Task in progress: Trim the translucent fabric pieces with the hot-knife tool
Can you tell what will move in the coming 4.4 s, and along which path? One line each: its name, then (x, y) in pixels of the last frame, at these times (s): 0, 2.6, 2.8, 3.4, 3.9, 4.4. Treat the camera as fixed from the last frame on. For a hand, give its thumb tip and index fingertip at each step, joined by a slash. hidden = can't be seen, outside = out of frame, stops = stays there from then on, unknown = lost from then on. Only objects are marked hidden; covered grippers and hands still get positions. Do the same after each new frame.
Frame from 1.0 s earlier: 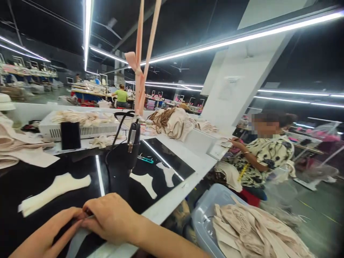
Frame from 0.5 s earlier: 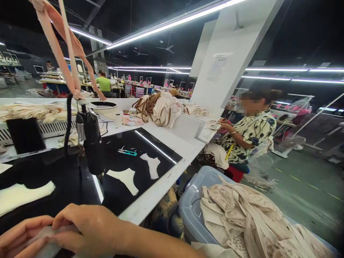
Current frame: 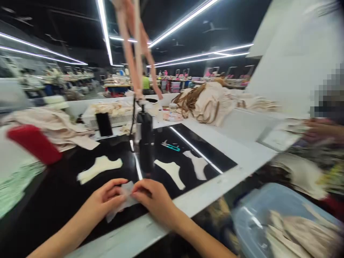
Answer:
left hand: (123, 197)/(123, 185) (157, 196)/(163, 189) (162, 190)/(167, 184) (164, 188)/(166, 182) (167, 192)/(170, 182) (174, 196)/(175, 184)
right hand: (131, 197)/(130, 199) (182, 184)/(178, 181) (184, 183)/(180, 182) (175, 181)/(175, 184) (180, 178)/(178, 184) (180, 175)/(179, 181)

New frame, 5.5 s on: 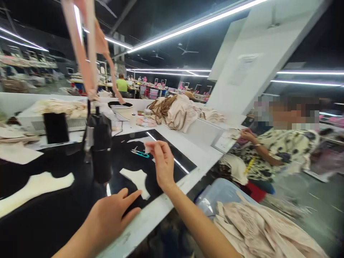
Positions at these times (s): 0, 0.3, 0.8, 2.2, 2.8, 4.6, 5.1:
translucent fabric piece: (144, 143) (150, 169) (150, 197) (157, 203) (160, 203) (120, 250) outside
left hand: (136, 205)/(140, 192) (132, 203)/(135, 187) (129, 198)/(131, 188) (123, 194)/(125, 181) (127, 201)/(131, 189) unknown
right hand: (157, 144)/(152, 146) (164, 176)/(158, 175) (165, 190)/(158, 194) (166, 190)/(159, 195) (168, 191)/(161, 195) outside/(119, 245) outside

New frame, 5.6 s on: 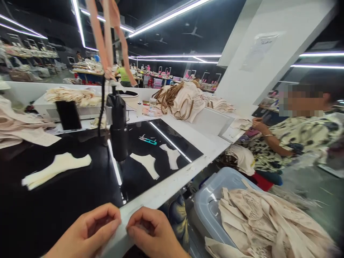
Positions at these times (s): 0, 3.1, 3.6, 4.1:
translucent fabric piece: (121, 231) hidden hidden (115, 211)

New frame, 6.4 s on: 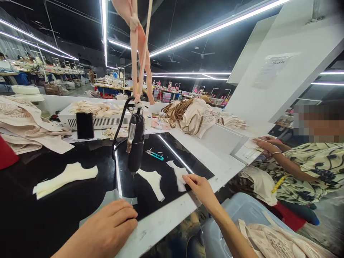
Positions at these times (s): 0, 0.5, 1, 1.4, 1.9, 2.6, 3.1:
translucent fabric piece: (180, 174) (180, 174) (183, 156) (191, 168) (177, 197) (156, 214) (146, 209)
left hand: (125, 226)/(139, 231) (177, 191)/(177, 191) unknown
right hand: (182, 175)/(186, 185) (180, 174)/(186, 185) (195, 148)/(191, 151) (201, 155)/(194, 166) (189, 185)/(179, 195) (165, 217)/(164, 221) (165, 211)/(165, 213)

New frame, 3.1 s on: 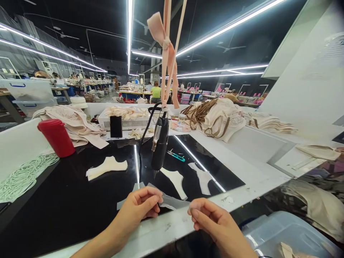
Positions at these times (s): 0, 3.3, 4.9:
translucent fabric piece: (171, 202) hidden (167, 245)
left hand: (162, 195)/(163, 198) (137, 207)/(146, 203) (160, 224)/(166, 212)

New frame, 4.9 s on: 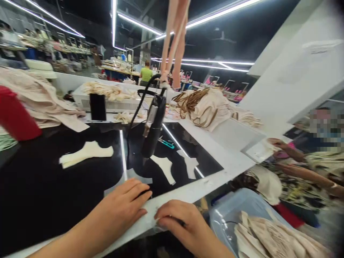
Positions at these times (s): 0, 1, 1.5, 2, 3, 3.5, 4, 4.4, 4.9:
translucent fabric piece: (153, 228) (142, 220) (142, 212) (134, 199) (127, 183) (127, 183) (129, 181) stops
right hand: (155, 219)/(151, 226) (148, 220)/(145, 216) (138, 211)/(141, 198) (141, 193)/(138, 194) (137, 177)/(134, 179) stops

